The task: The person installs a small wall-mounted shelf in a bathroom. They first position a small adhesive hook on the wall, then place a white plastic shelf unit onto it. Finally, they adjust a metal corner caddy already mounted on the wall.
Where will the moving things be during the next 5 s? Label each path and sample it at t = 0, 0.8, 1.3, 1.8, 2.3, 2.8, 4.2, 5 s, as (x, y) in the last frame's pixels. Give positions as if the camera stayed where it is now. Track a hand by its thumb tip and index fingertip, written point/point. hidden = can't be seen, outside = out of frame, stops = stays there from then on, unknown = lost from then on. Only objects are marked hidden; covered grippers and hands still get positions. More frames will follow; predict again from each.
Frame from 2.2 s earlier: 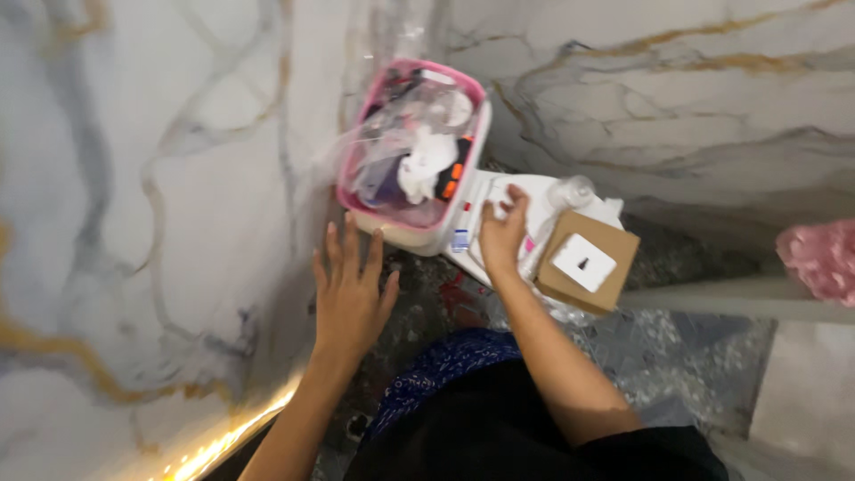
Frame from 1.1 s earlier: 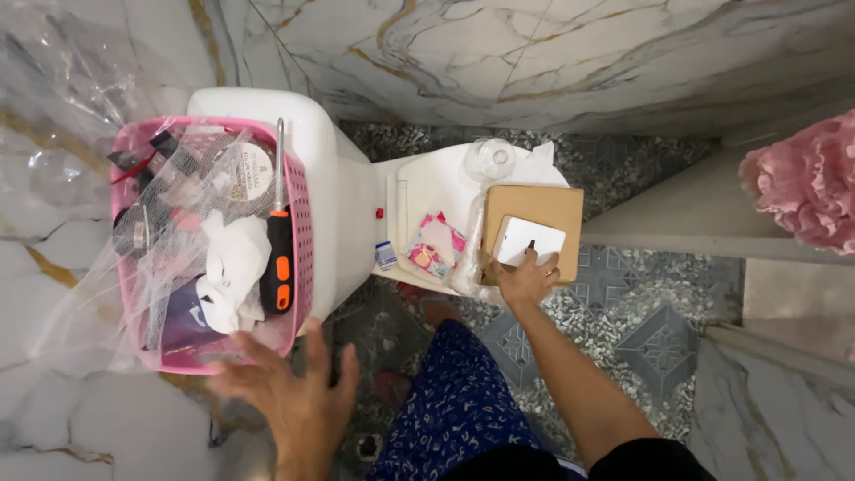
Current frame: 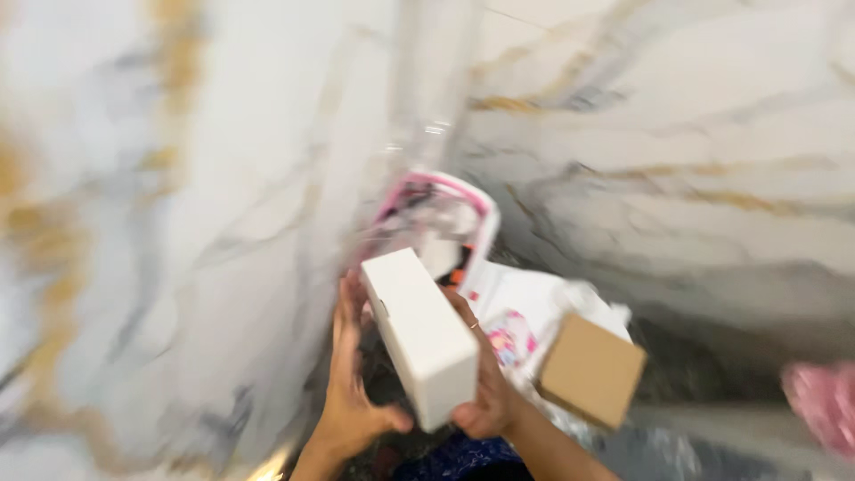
white plastic shelf box with grey ribbed lid: (421, 337) outside outside outside outside outside hidden outside
left hand: (414, 424)/(341, 284) outside outside outside outside outside outside outside
right hand: (459, 410)/(444, 310) outside outside outside outside outside outside outside

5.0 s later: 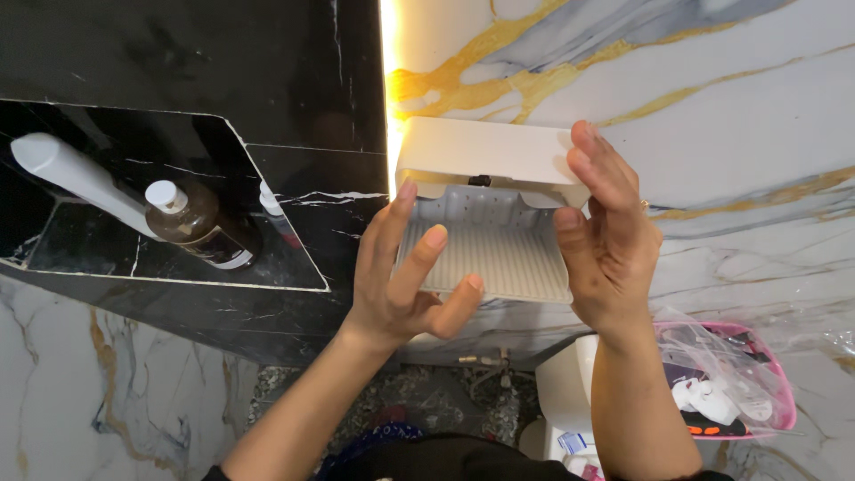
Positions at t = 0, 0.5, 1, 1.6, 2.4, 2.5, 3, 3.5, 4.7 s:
left hand: (469, 249)/(473, 274) (470, 244)/(489, 268) (465, 230)/(494, 258) (466, 227)/(494, 256) (468, 232)/(491, 251) (468, 233)/(490, 252) (464, 227)/(490, 256) (467, 238)/(484, 263) (453, 268)/(405, 239)
right hand: (560, 208)/(572, 164) (574, 181)/(572, 146) (574, 178)/(564, 161) (571, 167)/(559, 165) (569, 169)/(557, 163) (566, 166)/(555, 162) (569, 175)/(557, 172) (566, 180)/(555, 179) (512, 267)/(616, 178)

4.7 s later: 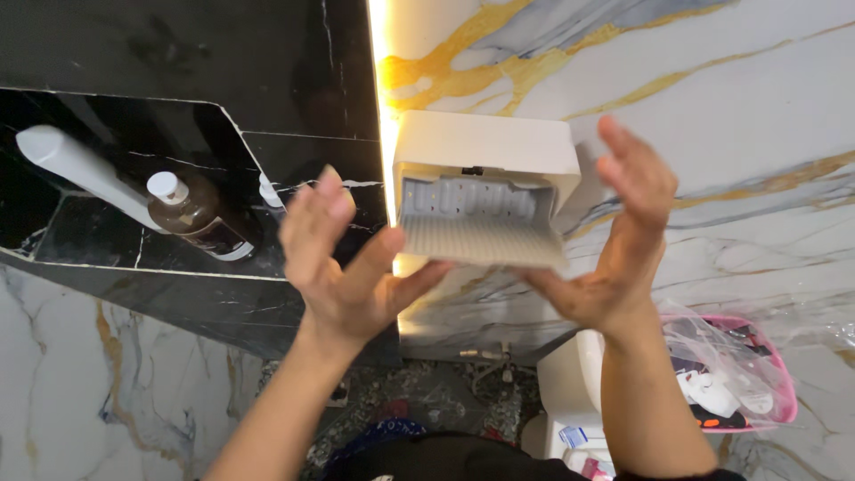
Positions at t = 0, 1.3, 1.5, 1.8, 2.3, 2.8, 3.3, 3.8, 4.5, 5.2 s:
left hand: (449, 257)/(399, 227) (474, 245)/(436, 185) (476, 258)/(429, 177) (475, 259)/(434, 175) (459, 250)/(432, 215) (441, 258)/(404, 234) (444, 217)/(425, 157) (460, 246)/(442, 196) (424, 194)/(428, 158) (462, 244)/(421, 170)
right hand: (506, 255)/(607, 164) (499, 241)/(596, 173) (497, 244)/(576, 171) (492, 240)/(545, 185) (469, 258)/(469, 249) (500, 247)/(564, 213) (520, 208)/(531, 186) (491, 225)/(494, 199) (532, 187)/(519, 177) (480, 219)/(509, 165)

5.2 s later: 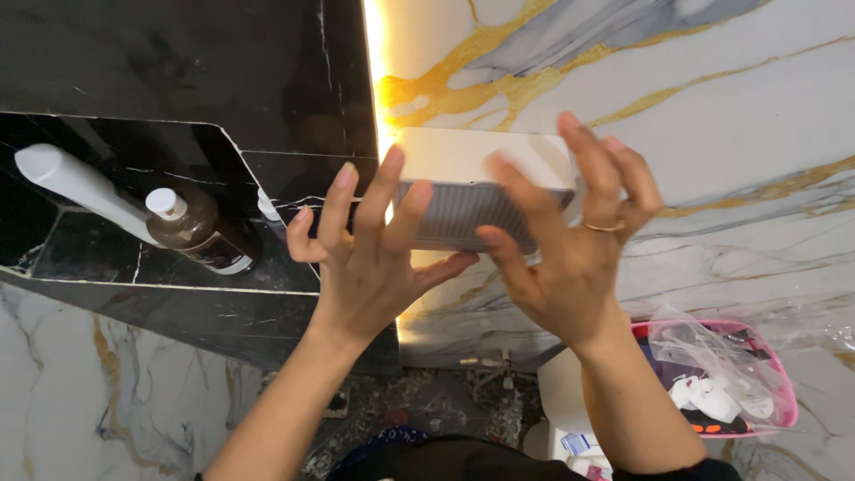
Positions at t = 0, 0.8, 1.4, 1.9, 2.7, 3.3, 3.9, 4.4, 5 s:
white plastic shelf box with grey ribbed lid: (484, 188) (482, 196) (481, 187) (439, 174) (478, 197) stops
left hand: (461, 255)/(420, 183) (443, 259)/(407, 228) (462, 252)/(484, 221) (502, 263)/(520, 155) (475, 299)/(441, 189) (463, 290)/(412, 214) (370, 362)/(344, 304) (411, 404)/(387, 358) (373, 450)/(344, 417)
right hand: (479, 231)/(506, 178) (529, 261)/(577, 236) (484, 243)/(530, 198) (492, 175)/(538, 132) (539, 222)/(586, 150) (530, 266)/(606, 222) (527, 367)/(549, 337) outside outside

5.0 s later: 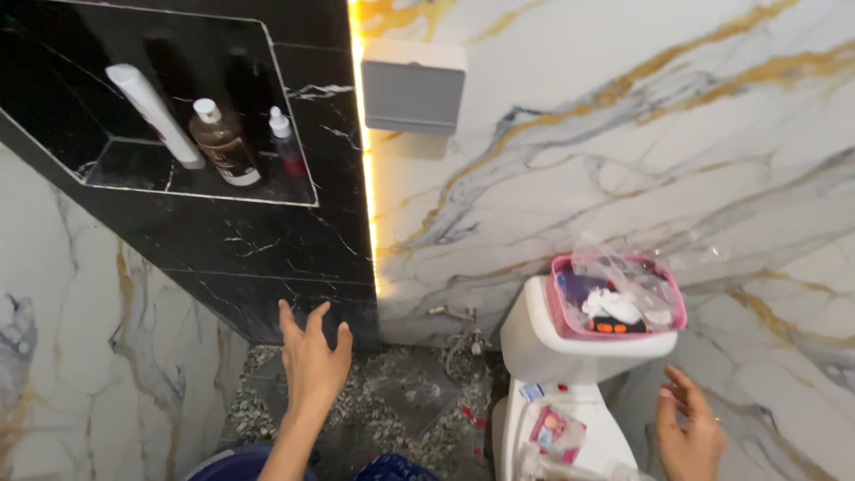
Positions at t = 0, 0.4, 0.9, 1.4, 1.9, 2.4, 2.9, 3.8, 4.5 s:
white plastic shelf box with grey ribbed lid: (413, 87) (413, 87) (424, 91) (437, 105) (394, 76) (346, 88) (346, 88) hidden hidden
left hand: (345, 328)/(323, 304) (266, 327)/(236, 309) (201, 345)/(169, 329) (208, 331)/(182, 321) (138, 421)/(110, 415) outside outside unknown
right hand: (664, 390)/(673, 368) (500, 237)/(520, 190) (412, 140)/(409, 93) (428, 206)/(425, 170) (404, 142)/(415, 89) (417, 212)/(415, 176) (380, 160)/(392, 115) outside unknown

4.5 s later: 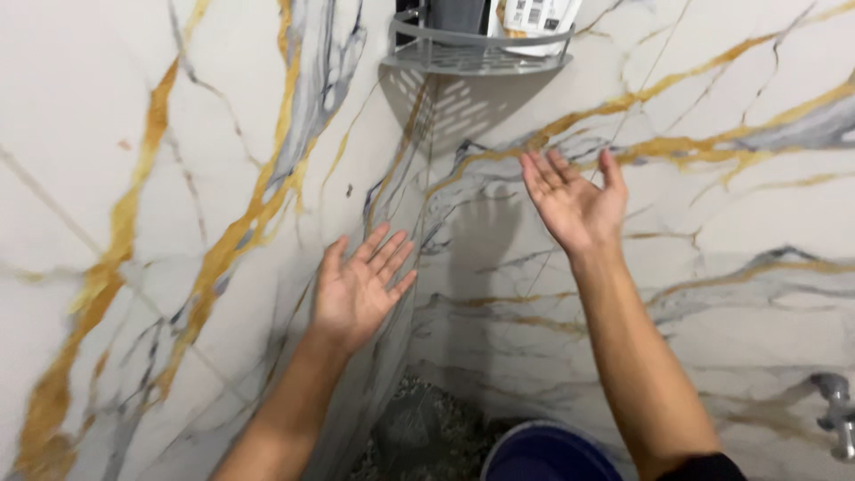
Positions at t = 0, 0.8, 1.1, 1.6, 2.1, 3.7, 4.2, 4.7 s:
left hand: (341, 235)/(392, 225) (381, 66)/(412, 55) (382, 62)/(408, 47) (384, 62)/(414, 56) (388, 56)/(416, 54) (362, 57)/(391, 50) (366, 85)/(361, 61) (365, 33)/outside
right hand: (606, 151)/(547, 152) (586, 36)/(611, 17) outside outside outside unknown

